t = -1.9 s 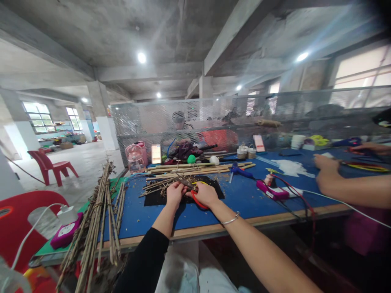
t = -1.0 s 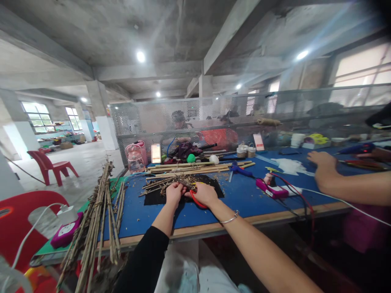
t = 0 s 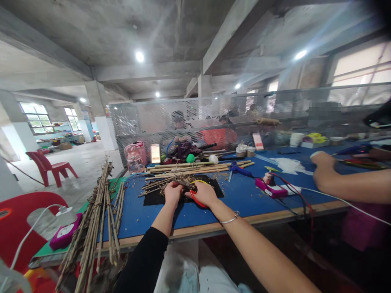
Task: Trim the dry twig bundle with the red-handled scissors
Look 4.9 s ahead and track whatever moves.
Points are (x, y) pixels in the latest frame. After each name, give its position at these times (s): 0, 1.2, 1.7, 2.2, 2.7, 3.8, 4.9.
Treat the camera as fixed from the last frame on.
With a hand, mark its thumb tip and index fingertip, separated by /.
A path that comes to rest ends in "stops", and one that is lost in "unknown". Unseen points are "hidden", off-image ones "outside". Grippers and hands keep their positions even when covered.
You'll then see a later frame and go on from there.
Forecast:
red-handled scissors: (191, 189) (191, 189) (191, 188) (191, 189) (191, 189) (192, 188) (198, 183)
small bunch of dry twigs: (181, 186) (181, 185) (181, 184) (181, 185) (181, 185) (180, 184) (161, 184)
left hand: (184, 185)/(181, 184) (182, 184)/(185, 188) (181, 182)/(183, 184) (182, 183)/(184, 185) (181, 182)/(184, 185) (182, 182)/(182, 183) (163, 186)/(163, 184)
right hand: (187, 193)/(195, 189) (187, 192)/(196, 189) (188, 192)/(196, 189) (187, 193)/(195, 188) (187, 193)/(195, 191) (188, 191)/(196, 187) (194, 184)/(200, 187)

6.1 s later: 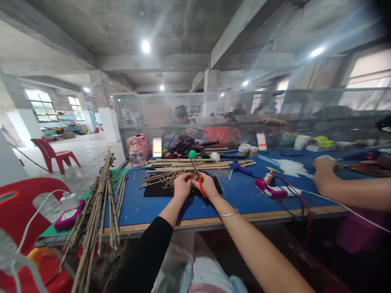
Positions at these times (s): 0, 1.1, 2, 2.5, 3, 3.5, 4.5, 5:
red-handled scissors: (199, 178) (207, 176) (203, 177) (205, 176) (202, 176) (196, 174) (190, 181) (190, 181)
small bunch of dry twigs: (189, 177) (172, 172) (188, 178) (189, 182) (183, 177) (189, 179) (181, 178) (183, 179)
left hand: (191, 180)/(193, 176) (176, 171)/(171, 168) (189, 181)/(190, 176) (193, 183)/(194, 185) (185, 178)/(186, 174) (194, 183)/(195, 177) (186, 177)/(185, 174) (187, 180)/(187, 178)
right hand: (193, 182)/(196, 181) (200, 177)/(202, 178) (194, 179)/(198, 179) (195, 177)/(199, 177) (194, 179)/(198, 179) (189, 177)/(193, 177) (186, 186)/(193, 178) (186, 187)/(194, 178)

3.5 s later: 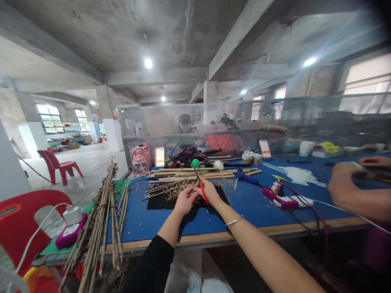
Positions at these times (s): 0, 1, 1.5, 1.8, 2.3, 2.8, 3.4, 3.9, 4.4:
red-handled scissors: (200, 184) (194, 191) stops
small bunch of dry twigs: (194, 190) (185, 189) stops
left hand: (199, 193)/(199, 187) (191, 188)/(189, 184) stops
right hand: (193, 187)/(197, 187) (190, 197)/(197, 188) stops

